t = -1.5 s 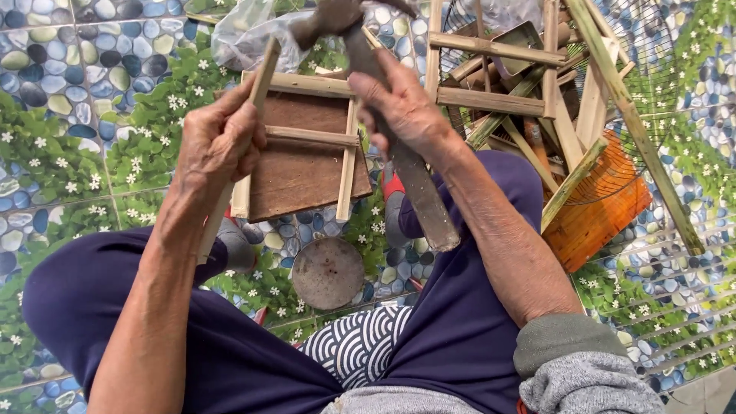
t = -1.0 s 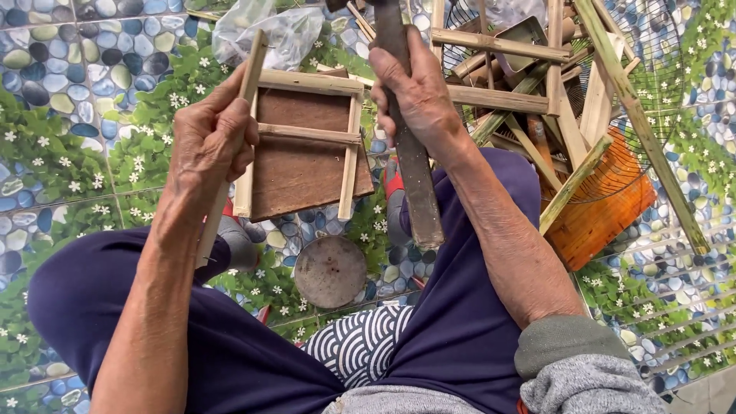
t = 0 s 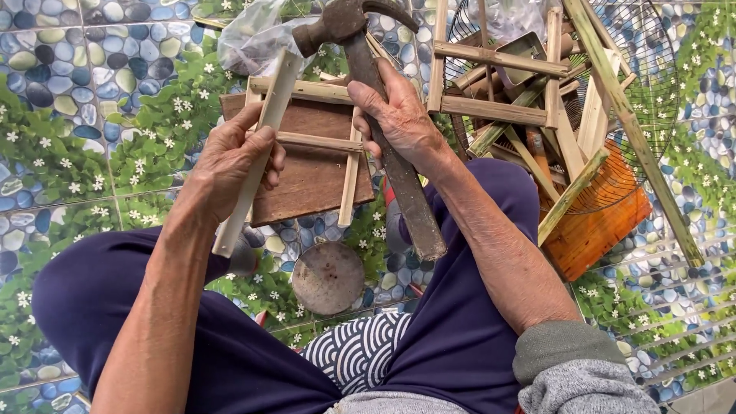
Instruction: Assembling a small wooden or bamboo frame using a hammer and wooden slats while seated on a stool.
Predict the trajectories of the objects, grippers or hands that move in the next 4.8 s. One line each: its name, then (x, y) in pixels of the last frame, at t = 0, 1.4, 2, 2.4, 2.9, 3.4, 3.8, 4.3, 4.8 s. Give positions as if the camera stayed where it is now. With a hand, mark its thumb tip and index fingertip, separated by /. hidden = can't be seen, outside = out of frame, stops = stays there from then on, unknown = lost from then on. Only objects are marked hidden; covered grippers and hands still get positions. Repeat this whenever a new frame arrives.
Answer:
claw hammer: (379, 115) (389, 100) (377, 103) (353, 139) (356, 140) (342, 144) (337, 143) (334, 147) (341, 139)
flat bamboo slat: (256, 155) (241, 136) (281, 133) (272, 135) (282, 134) (282, 129) (280, 132) (278, 127) (287, 132)
left hand: (271, 127)/(285, 109) (252, 114)/(262, 144) (288, 124)/(297, 130) (271, 127)/(274, 119) (301, 136)/(280, 115) (300, 127)/(266, 101) (297, 124)/(266, 105) stops
right hand: (349, 87)/(348, 57) (361, 77)/(367, 68) (355, 73)/(351, 69) (330, 137)/(336, 125) (332, 147)/(337, 111) (328, 144)/(335, 96) (321, 139)/(326, 101) (317, 141)/(322, 109) (320, 130)/(326, 93)

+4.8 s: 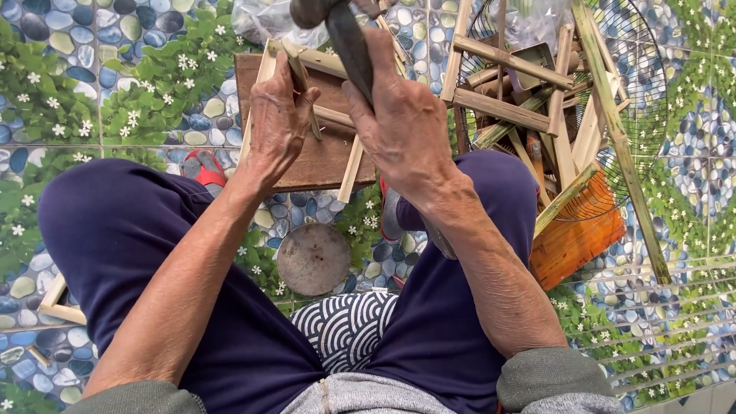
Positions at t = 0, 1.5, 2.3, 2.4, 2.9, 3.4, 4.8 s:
claw hammer: (368, 92) (365, 98) (407, 108) (398, 108) (445, 91) (538, 97) (315, 195)
flat bamboo slat: (304, 90) (300, 92) (306, 95) (304, 97) (284, 79) (255, 61) (209, 64)
left hand: (314, 80)/(291, 53) (313, 86)/(291, 52) (317, 83)/(299, 54) (319, 83)/(301, 54) (277, 47)/(271, 30) (218, 2)/(230, 17) outside
right hand: (349, 80)/(362, 42) (345, 84)/(359, 54) (375, 68)/(383, 47) (371, 72)/(377, 57) (438, 29)/(430, 19) (585, 80)/(587, 86) (304, 195)/(317, 159)

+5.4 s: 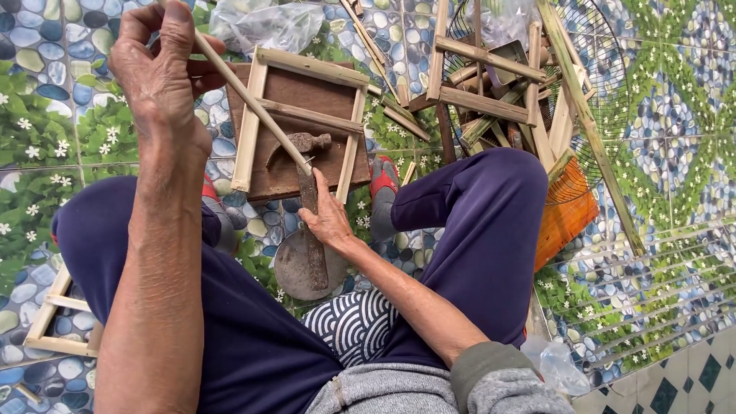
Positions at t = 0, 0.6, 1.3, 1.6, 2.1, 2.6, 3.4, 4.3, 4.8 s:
flat bamboo slat: (233, 83) (214, 63) (222, 70) (231, 71) (248, 80) (320, 96) (330, 99) (335, 84) (334, 81)
small bamboo frame: (305, 115) (306, 120) (331, 98) (333, 76) (340, 86) (341, 96) (325, 101) (333, 90) (332, 87)
left hand: (177, 7)/(180, 18) (184, 10)/(186, 24) (190, 13)/(186, 21) (207, 18)/(201, 26) (242, 38)/(232, 41) (351, 95)/(341, 67) (356, 121)/(344, 93) (363, 99)/(349, 76) (362, 97)/(347, 76)
right hand: (301, 211)/(315, 167) (355, 107)/(374, 107) (387, 77)/(390, 58) (388, 104)/(405, 77) (389, 133)/(405, 118) (389, 143)/(407, 130) (374, 160)/(376, 159) (390, 141)/(384, 144) (388, 140)/(388, 141)

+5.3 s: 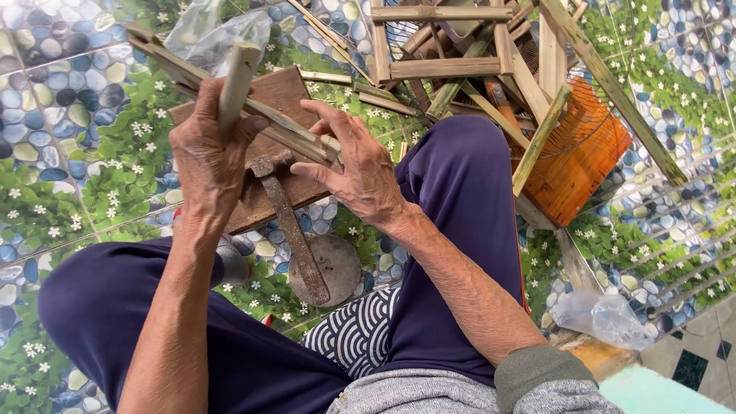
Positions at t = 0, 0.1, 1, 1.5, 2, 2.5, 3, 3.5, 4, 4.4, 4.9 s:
flat bamboo slat: (229, 109) (232, 113) (142, 142) (141, 145) (145, 145) (165, 148) (186, 144) (177, 145) (153, 147) (144, 142) (171, 146)
small bamboo frame: (244, 115) (240, 113) (234, 115) (237, 117) (256, 100) (261, 98) (252, 107) (249, 102) (219, 81) (263, 101) (284, 141)
left hand: (270, 113)/(237, 79) (271, 114)/(239, 78) (121, 92)/(130, 71) (109, 87)/(128, 70) (99, 86)/(131, 71) (163, 89)/(180, 84) (208, 93)/(205, 80) (189, 88)/(191, 81) (161, 89)/(170, 84) (156, 86)/(150, 63) (195, 115)/(182, 74)
right hand: (296, 166)/(307, 107) (300, 154)/(303, 109) (293, 153)/(293, 117) (295, 140)/(297, 108) (319, 143)/(323, 114) (309, 124)/(303, 110) (295, 136)/(289, 116) (287, 93)/(281, 82) (257, 50)/(252, 53) (236, 46)/(233, 31) (230, 102)/(214, 80)

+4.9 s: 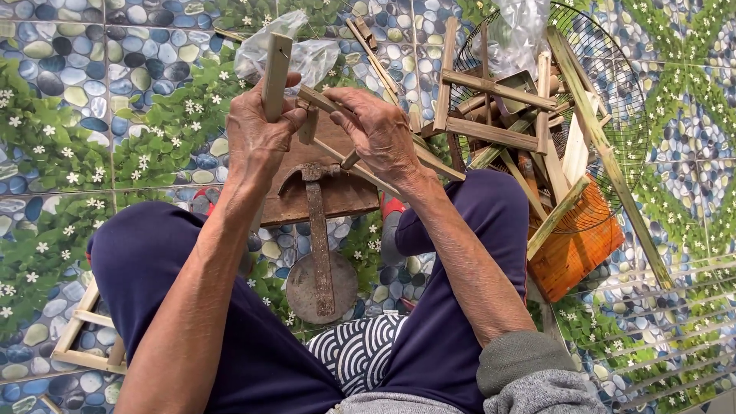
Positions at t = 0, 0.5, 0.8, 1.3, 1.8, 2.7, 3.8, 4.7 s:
flat bamboo slat: (267, 132) (271, 150) (268, 152) (270, 153) (272, 152) (274, 147) (282, 148) (278, 154)
left hand: (298, 113)/(300, 77) (306, 121)/(301, 114) (297, 96)/(297, 118) (300, 98)/(299, 111) (298, 98)/(298, 108) (298, 100)/(299, 112) (309, 104)/(302, 108) (287, 101)/(294, 98)
right hand: (333, 111)/(328, 90) (338, 121)/(332, 112) (344, 114)/(334, 115) (338, 125)/(338, 120) (344, 127)/(350, 121) (350, 130)/(352, 127) (353, 118)/(351, 113) (354, 109)/(350, 105)

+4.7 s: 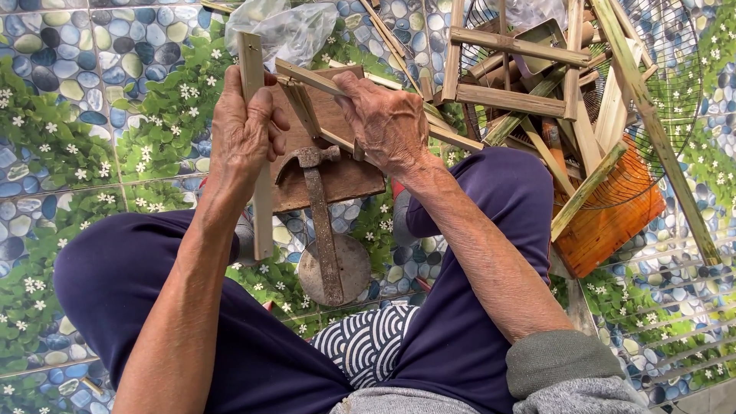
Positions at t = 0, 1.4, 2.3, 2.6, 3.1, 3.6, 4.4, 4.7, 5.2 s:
flat bamboo slat: (258, 146) (238, 104) (235, 101) (237, 101) (238, 99) stops
small bamboo frame: (362, 127) (349, 118) stops
left hand: (260, 84)/(270, 79) (249, 98)/(234, 59) (250, 102)/(233, 68) stops
right hand: (340, 88)/(335, 83) (320, 82)/(322, 76) stops

